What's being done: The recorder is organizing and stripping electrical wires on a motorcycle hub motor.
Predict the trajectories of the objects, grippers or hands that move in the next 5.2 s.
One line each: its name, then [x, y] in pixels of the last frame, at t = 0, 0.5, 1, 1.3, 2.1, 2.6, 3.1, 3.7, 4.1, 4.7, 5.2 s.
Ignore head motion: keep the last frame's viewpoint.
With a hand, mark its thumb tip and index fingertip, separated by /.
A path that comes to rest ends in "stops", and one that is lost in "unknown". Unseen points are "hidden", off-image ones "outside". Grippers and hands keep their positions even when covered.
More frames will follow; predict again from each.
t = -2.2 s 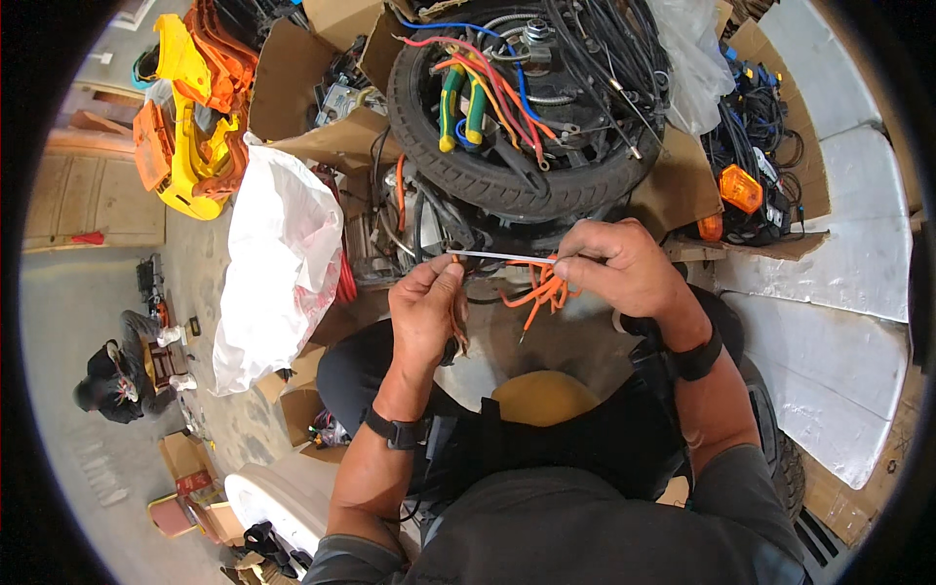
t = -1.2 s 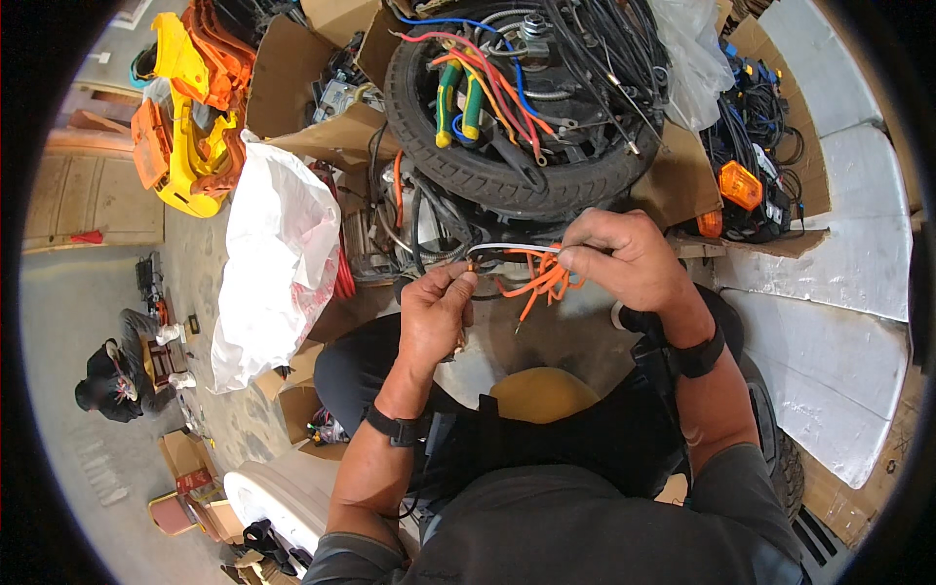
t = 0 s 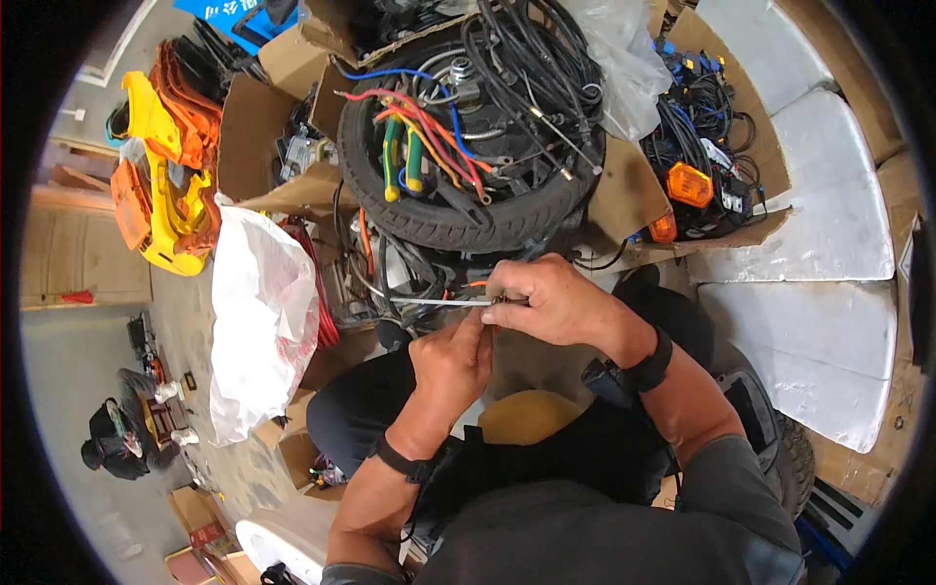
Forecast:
white zip tie: [450, 303] [471, 278] [477, 273] [477, 269] [483, 248] [476, 253] [463, 271] [475, 277] [486, 284] [491, 273] [493, 266]
bunch of short orange wires: [480, 287] [506, 315] [509, 310] [510, 306] [518, 289] [515, 296] [512, 301] [517, 300] [525, 315] [527, 308] [528, 301]
short red wire: [407, 102] [407, 102] [429, 125] [408, 118] [360, 261] [402, 318] [460, 318] [481, 310] [483, 321] [487, 311] [489, 300]
short red wire: [436, 143] [436, 143] [436, 143] [436, 143] [436, 143] [436, 143] [436, 143] [436, 143] [436, 143] [464, 145] [392, 144]
left hand: [487, 328]/[486, 309] [426, 245]/[417, 240] [395, 141]/[415, 121] [377, 142]/[392, 128] [353, 282]/[355, 270] [399, 331]/[400, 322] [438, 341]/[439, 328] [444, 341]/[450, 330] [403, 218]/[401, 198] [437, 150]/[446, 132] [353, 171]/[358, 157]
right hand: [491, 316]/[502, 301] [512, 292]/[519, 285] [515, 286]/[527, 277] [514, 281]/[526, 273] [530, 263]/[540, 259] [532, 265]/[539, 265] [518, 276]/[525, 272] [516, 285]/[524, 265] [520, 294]/[525, 275] [516, 286]/[524, 268] [526, 281]/[534, 265]

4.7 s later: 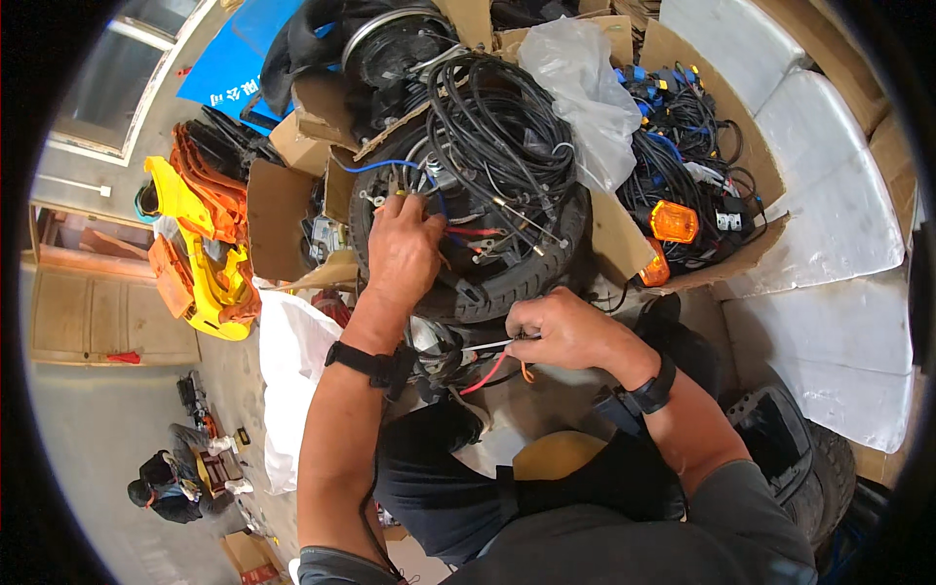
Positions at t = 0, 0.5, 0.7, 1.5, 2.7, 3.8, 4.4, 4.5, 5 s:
white zip tie: [490, 344] [490, 337] [486, 330] [484, 338] [470, 344] [475, 339] [462, 332] [465, 329] [468, 325]
bunch of short orange wires: [525, 370] [525, 364] [524, 351] [519, 355] [515, 366] [520, 361] [511, 358] stops
short red wire: [487, 377] [488, 369] [480, 362] [478, 368] [495, 372] [481, 360] [472, 358] stops
short red wire: [453, 230] [385, 253] [385, 345] [433, 375] [476, 367] [498, 375] [475, 382] [476, 380] [477, 374]
short yellow wire: [418, 235] [418, 235] [418, 235] [418, 235] [418, 235] [366, 247] [356, 370] [363, 375] [367, 381]
left hand: [432, 236]/[437, 219] [359, 274]/[360, 264] [384, 355]/[381, 347] [436, 389]/[437, 384] [481, 395]/[480, 382] [351, 264]/[354, 249] [342, 373]/[342, 369] [348, 378]/[348, 374] [353, 385]/[352, 377]
right hand: [512, 353]/[519, 334] [519, 348]/[527, 331] [526, 334]/[532, 327] [523, 338]/[528, 329] [515, 352]/[517, 337] [520, 345]/[522, 335] [514, 341]/[517, 334] stops

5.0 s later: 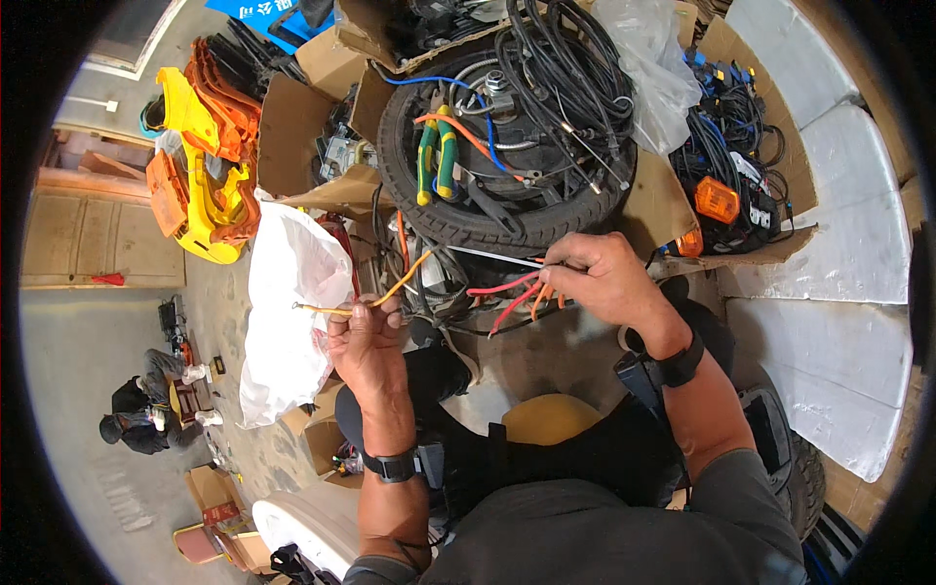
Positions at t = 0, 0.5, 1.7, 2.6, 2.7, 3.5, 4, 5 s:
white zip tie: [499, 256] [498, 254] [490, 285] [521, 289] [512, 270] [525, 241] [509, 259] [511, 271]
bunch of short orange wires: [546, 295] [546, 295] [554, 301] [534, 329] [535, 328] [551, 311] [545, 319] [549, 322]
short red wire: [502, 287] [504, 284] [499, 308] hidden hidden hidden hidden hidden
short yellow wire: [374, 304] [387, 309] [544, 337] [508, 366] [517, 372] [527, 358] [518, 366] hidden
short orange wire: [471, 137] [471, 137] [471, 137] [471, 137] [471, 137] [401, 171] [424, 274] [485, 303]
left hand: [356, 308]/[355, 299] [373, 312]/[370, 307] [514, 400]/[531, 387] [514, 298]/[515, 276] [506, 287]/[505, 264] [416, 167]/[412, 166] [410, 292]/[414, 279] [442, 324]/[457, 309]
right hand: [547, 274]/[549, 272] [548, 272]/[550, 269] [548, 280]/[547, 278] [533, 308]/[530, 307] [535, 304]/[532, 303] [542, 280]/[541, 278] [535, 291]/[534, 287] [532, 298]/[541, 292]

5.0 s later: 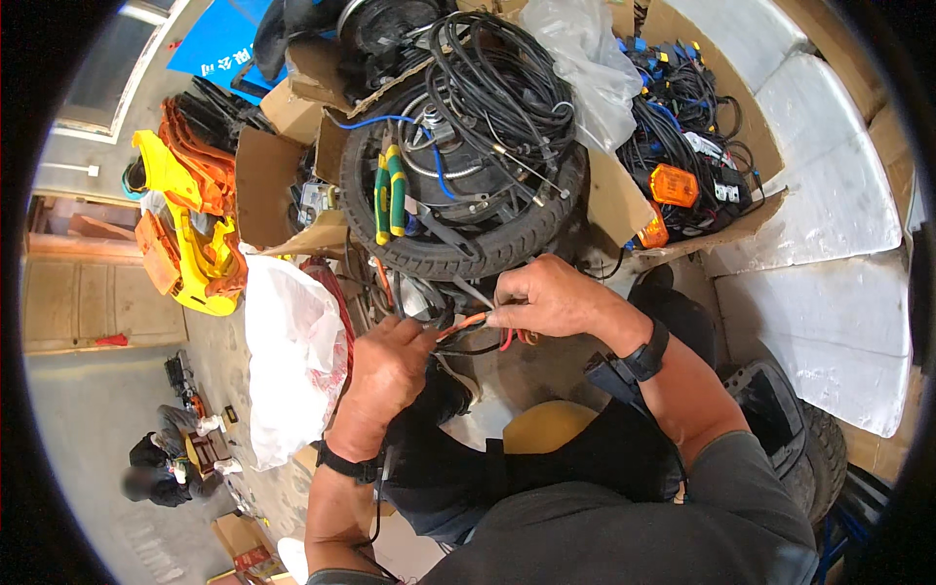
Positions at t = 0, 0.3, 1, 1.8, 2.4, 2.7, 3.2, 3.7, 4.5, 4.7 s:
white zip tie: [475, 294] [472, 293] [423, 311] [415, 313] [464, 268] [475, 253] [475, 253] [455, 295] [453, 312] [454, 310]
bunch of short orange wires: [519, 336] [512, 344] [494, 330] [495, 331] [503, 333] [501, 326] [502, 325] [495, 333] [474, 323] [476, 321]
short blue wire: [420, 124] [420, 124] [420, 124] [420, 124] [420, 124] [409, 123] [353, 135] [389, 373] [461, 345] [461, 343]
left hand: [421, 352]/[432, 336] [467, 342]/[464, 322] [426, 317]/[430, 314] [414, 317]/[419, 317] [440, 251]/[443, 237] [461, 218]/[471, 195] [387, 207]/[395, 187] [330, 344]/[329, 330] [427, 310]/[434, 307] [428, 311]/[436, 308]
right hand: [499, 316]/[508, 308] [492, 327]/[510, 319] [509, 314]/[492, 303] [500, 318]/[490, 320] [494, 319]/[493, 320] [503, 309]/[497, 307] [504, 307]/[496, 306] [493, 326]/[503, 326] [491, 332]/[506, 338] [490, 332]/[506, 336]

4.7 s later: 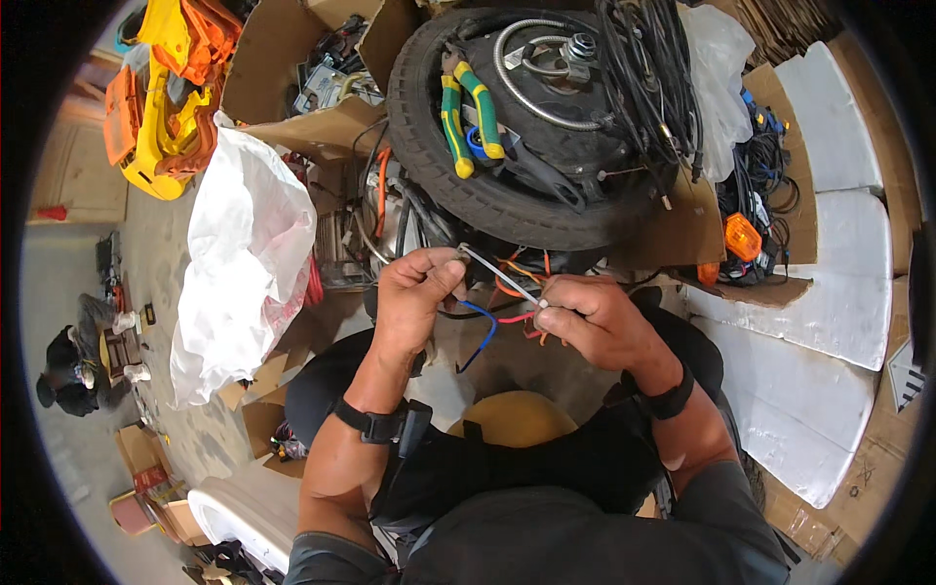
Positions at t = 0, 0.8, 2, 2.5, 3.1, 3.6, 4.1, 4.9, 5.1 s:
white zip tie: [502, 275] [504, 279] [489, 316] [470, 288] [540, 279] [568, 240] [570, 238] [571, 239] [538, 252]
bunch of short orange wires: [526, 298] [526, 299] [532, 334] [566, 340] [560, 349] [579, 352] [569, 356] [576, 366] [566, 362]
short blue wire: [487, 314] [495, 318] [511, 352] [580, 363] hidden hidden hidden hidden hidden
left hand: [455, 263]/[461, 262] [464, 271]/[471, 270] [494, 323]/[485, 325] [474, 294]/[469, 303] [559, 307]/[560, 295] [561, 350]/[565, 306] [565, 342]/[564, 307] [561, 343]/[561, 314] [554, 343]/[549, 319]
right hand: [544, 317]/[556, 325] [543, 321]/[560, 324] [551, 300]/[540, 304] [571, 303]/[559, 303] [557, 315]/[538, 309] [579, 307]/[563, 317] [580, 293]/[566, 302] [581, 282]/[564, 291] [566, 303]/[552, 306]

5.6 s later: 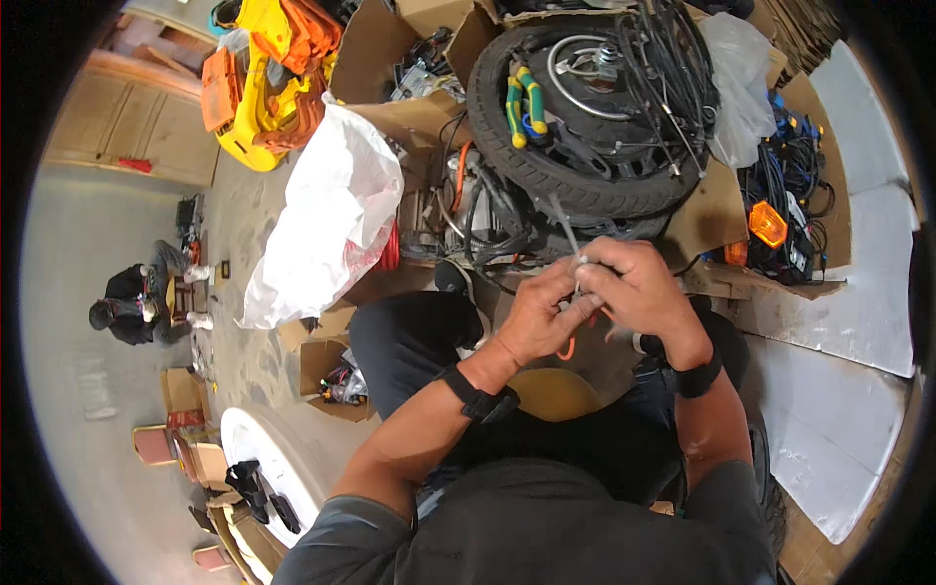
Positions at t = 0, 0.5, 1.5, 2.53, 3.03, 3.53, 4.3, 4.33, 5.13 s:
white zip tie: [570, 237] [563, 232] [471, 234] [514, 222] [525, 231] [543, 231] [539, 256] stops
bunch of short orange wires: [573, 329] [578, 287] [535, 267] [544, 288] [547, 270] [545, 272] [543, 260] stops
left hand: [595, 298]/[597, 275] [556, 265]/[566, 257] [485, 243]/[490, 243] [516, 255]/[521, 260] [531, 261]/[535, 264] [532, 257]/[530, 268] [503, 275]/[489, 287] stops
right hand: [586, 269]/[582, 268] [580, 240]/[568, 243] [549, 250]/[545, 243] [553, 268]/[544, 259] [561, 253]/[555, 238] [559, 254]/[556, 248] [570, 252]/[567, 243] stops

